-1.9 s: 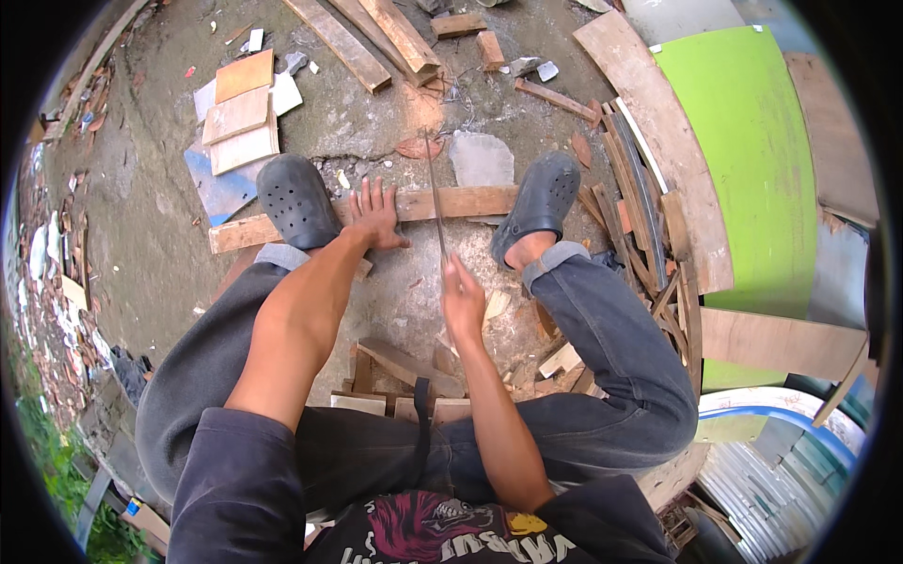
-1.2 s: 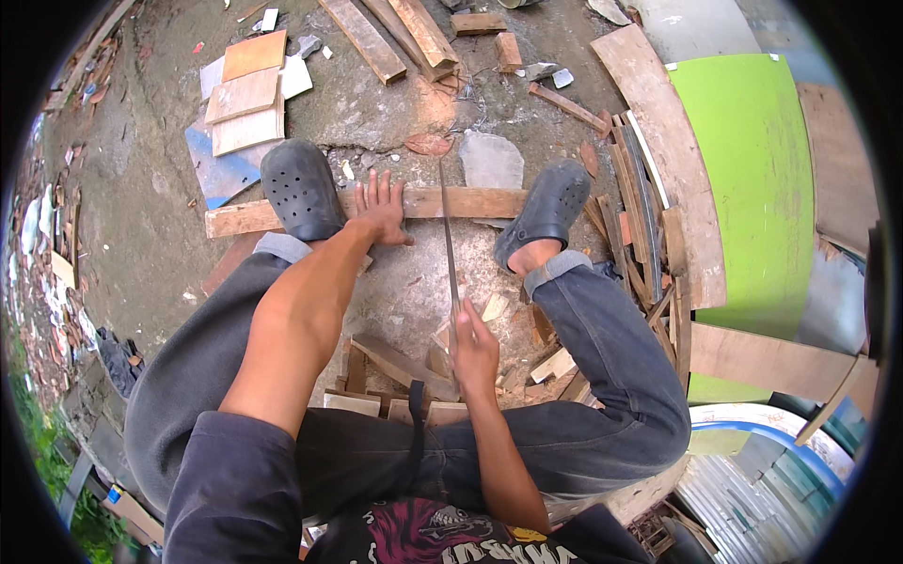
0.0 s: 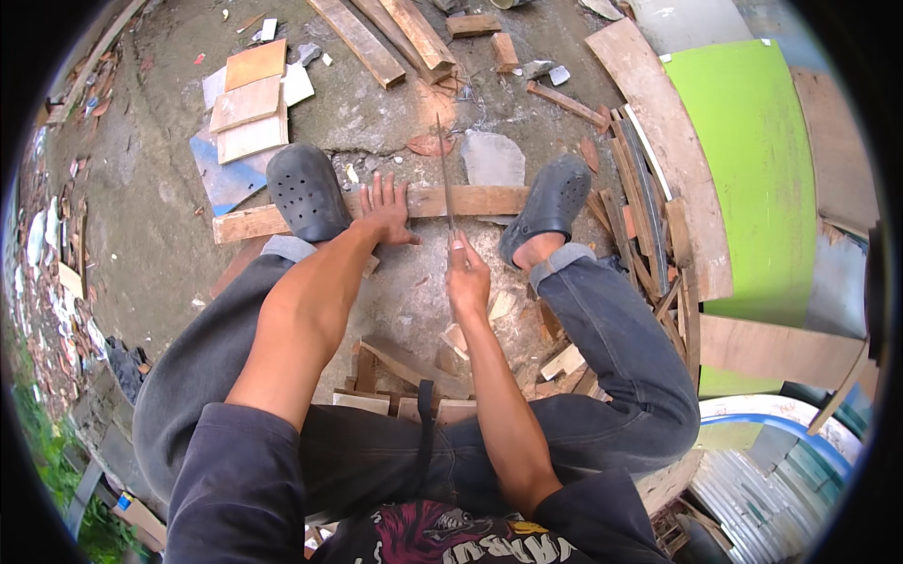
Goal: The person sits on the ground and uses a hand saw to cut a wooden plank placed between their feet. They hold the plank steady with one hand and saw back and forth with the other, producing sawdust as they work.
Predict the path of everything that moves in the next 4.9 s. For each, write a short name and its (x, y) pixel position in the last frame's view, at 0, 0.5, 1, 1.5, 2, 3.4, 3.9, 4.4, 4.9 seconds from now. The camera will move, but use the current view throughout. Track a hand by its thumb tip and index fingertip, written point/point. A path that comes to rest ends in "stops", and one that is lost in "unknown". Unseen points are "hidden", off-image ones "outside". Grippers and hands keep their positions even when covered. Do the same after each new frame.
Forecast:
hand saw with wooden handle: (449, 204) (448, 233) (451, 261) (456, 281) (448, 241) (459, 266) (458, 267) (456, 248) (465, 302)
right hand: (457, 257)/(457, 255) (459, 285)/(461, 276) (460, 298)/(462, 291) (463, 306)/(469, 295) (459, 282)/(463, 274) (462, 311)/(472, 285) (466, 307)/(477, 280) (463, 308)/(471, 283) (469, 341)/(479, 313)

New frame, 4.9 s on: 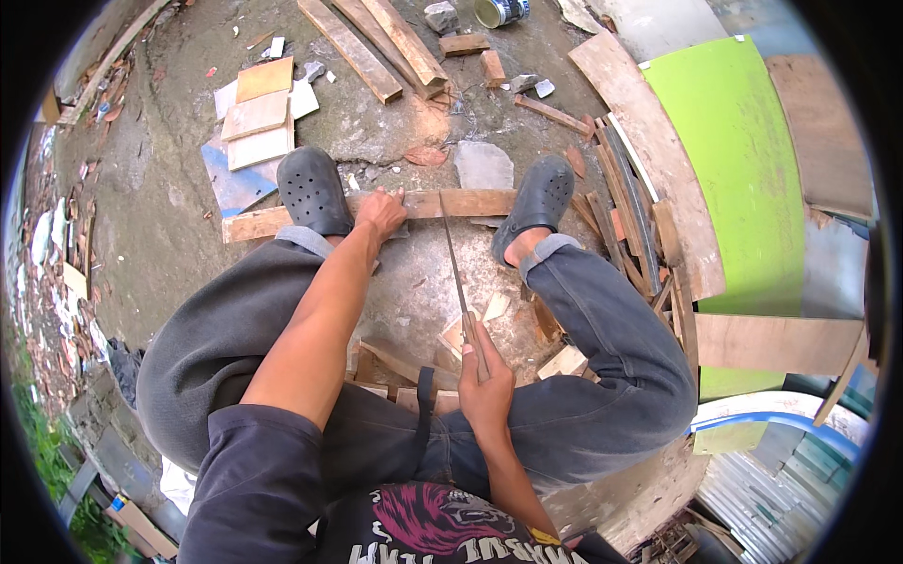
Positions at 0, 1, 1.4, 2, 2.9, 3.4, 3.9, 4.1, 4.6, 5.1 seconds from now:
hand saw with wooden handle: (460, 289) (450, 231) (444, 223) (456, 294) (461, 292) (452, 259) (450, 261) (446, 211) stops
left hand: (392, 211)/(396, 195) (392, 205)/(395, 193) (384, 206)/(390, 187) (384, 213)/(389, 185) (390, 248)/(397, 203) stops
right hand: (464, 325)/(474, 301) (454, 277)/(464, 254) (449, 275)/(459, 254) (456, 332)/(464, 305) (469, 332)/(473, 312) (464, 306)/(467, 295) (461, 302)/(464, 292) (455, 267)/(459, 256) (449, 254)/(454, 246) (447, 256)/(452, 248)

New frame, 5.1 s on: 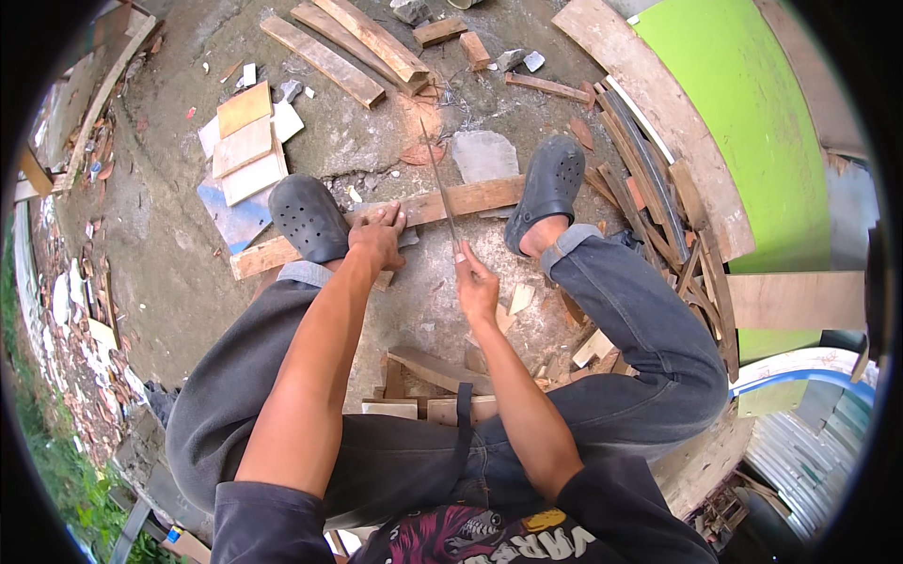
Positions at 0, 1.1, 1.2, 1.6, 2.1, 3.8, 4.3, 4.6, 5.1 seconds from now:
hand saw with wooden handle: (447, 211) (543, 303) (585, 311) (559, 305) (532, 299) (459, 261) (469, 298) (457, 252) (469, 301)
left hand: (399, 264)/(402, 215) (417, 234)/(399, 207) (423, 226)/(403, 190) (445, 281)/(466, 245) (436, 285)/(457, 254) (388, 226)/(394, 207) stops
right hand: (459, 258)/(464, 247) (552, 371)/(559, 332) (583, 392)/(593, 345) (578, 396)/(592, 343) (548, 378)/(566, 331) (471, 304)/(477, 280) (478, 333)/(482, 306) (476, 299)/(483, 277) (480, 343)/(489, 314)

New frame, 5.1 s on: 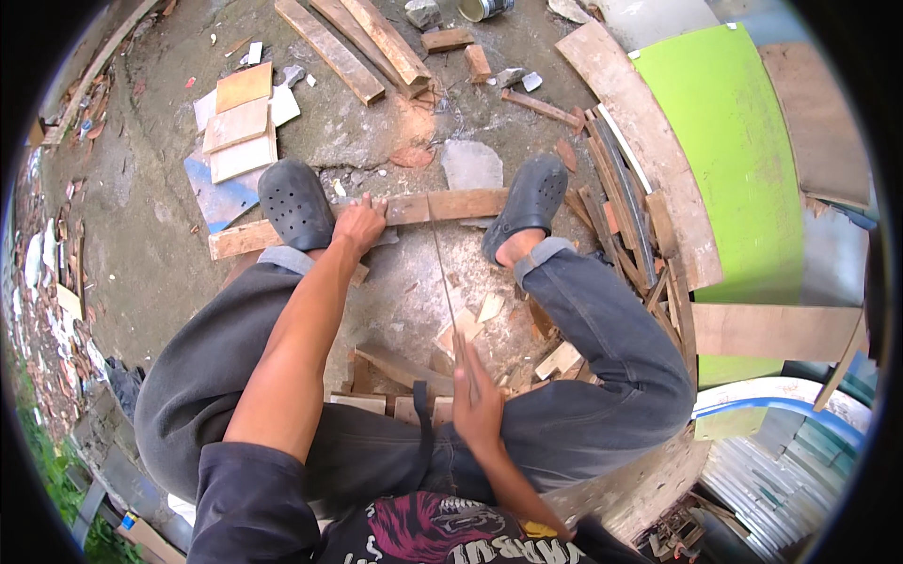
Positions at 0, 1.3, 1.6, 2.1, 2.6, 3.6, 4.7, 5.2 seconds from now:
hand saw with wooden handle: (449, 302) (444, 293) (440, 217) (440, 234) (437, 230) (440, 261) (458, 305) (453, 297)
right hand: (457, 342)/(466, 316) (449, 321)/(459, 294) (439, 260)/(453, 237) (450, 262)/(452, 258) (453, 264)/(451, 262) (457, 300)/(455, 302) (456, 363)/(473, 329) (456, 321)/(462, 295)

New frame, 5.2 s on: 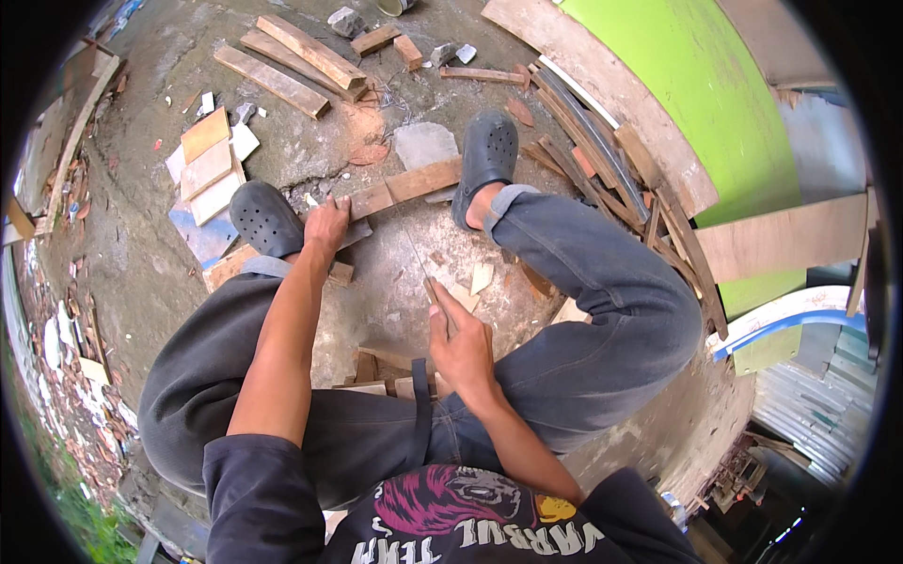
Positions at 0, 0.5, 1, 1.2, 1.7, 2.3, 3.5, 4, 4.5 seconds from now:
hand saw with wooden handle: (422, 265) (411, 224) (404, 206) (413, 235) (423, 249) (418, 252) (411, 236) (424, 258) (409, 229)
right hand: (429, 287)/(432, 262) (422, 259)/(426, 242) (427, 249)/(428, 231) (425, 258)/(426, 239) (436, 271)/(436, 250) (433, 276)/(434, 251) (428, 265)/(434, 248) (435, 289)/(440, 267) (428, 270)/(430, 247)

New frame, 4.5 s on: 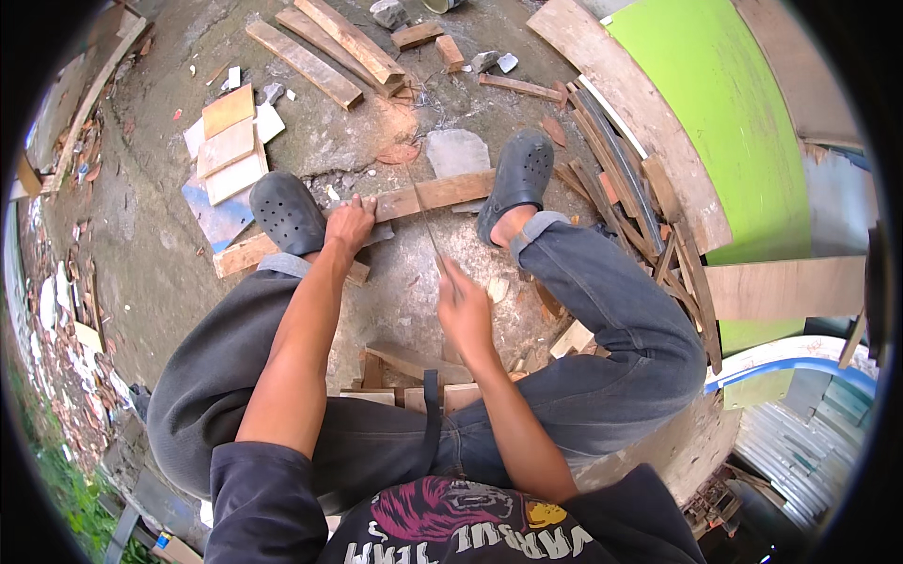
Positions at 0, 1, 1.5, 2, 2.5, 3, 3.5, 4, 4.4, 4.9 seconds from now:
hand saw with wooden handle: (435, 245) (436, 225) (443, 288) (440, 240) (498, 339) (516, 310) (456, 274) (454, 290) (430, 237) (429, 225)
left hand: (364, 216)/(374, 200) (362, 217)/(373, 199) (356, 215)/(365, 198) (364, 235)/(374, 197) (380, 233)/(370, 196) (423, 287)/(433, 262) (373, 234)/(383, 197) (381, 252)/(386, 203) (387, 249)/(387, 201) (392, 251)/(389, 206)
right hand: (450, 290)/(453, 266) (448, 277)/(450, 257) (449, 310)/(450, 289) (444, 281)/(446, 261) (520, 386)/(526, 360) (530, 379)/(541, 342) (474, 325)/(483, 296) (469, 336)/(477, 309) (446, 277)/(451, 258) (444, 267)/(453, 244)

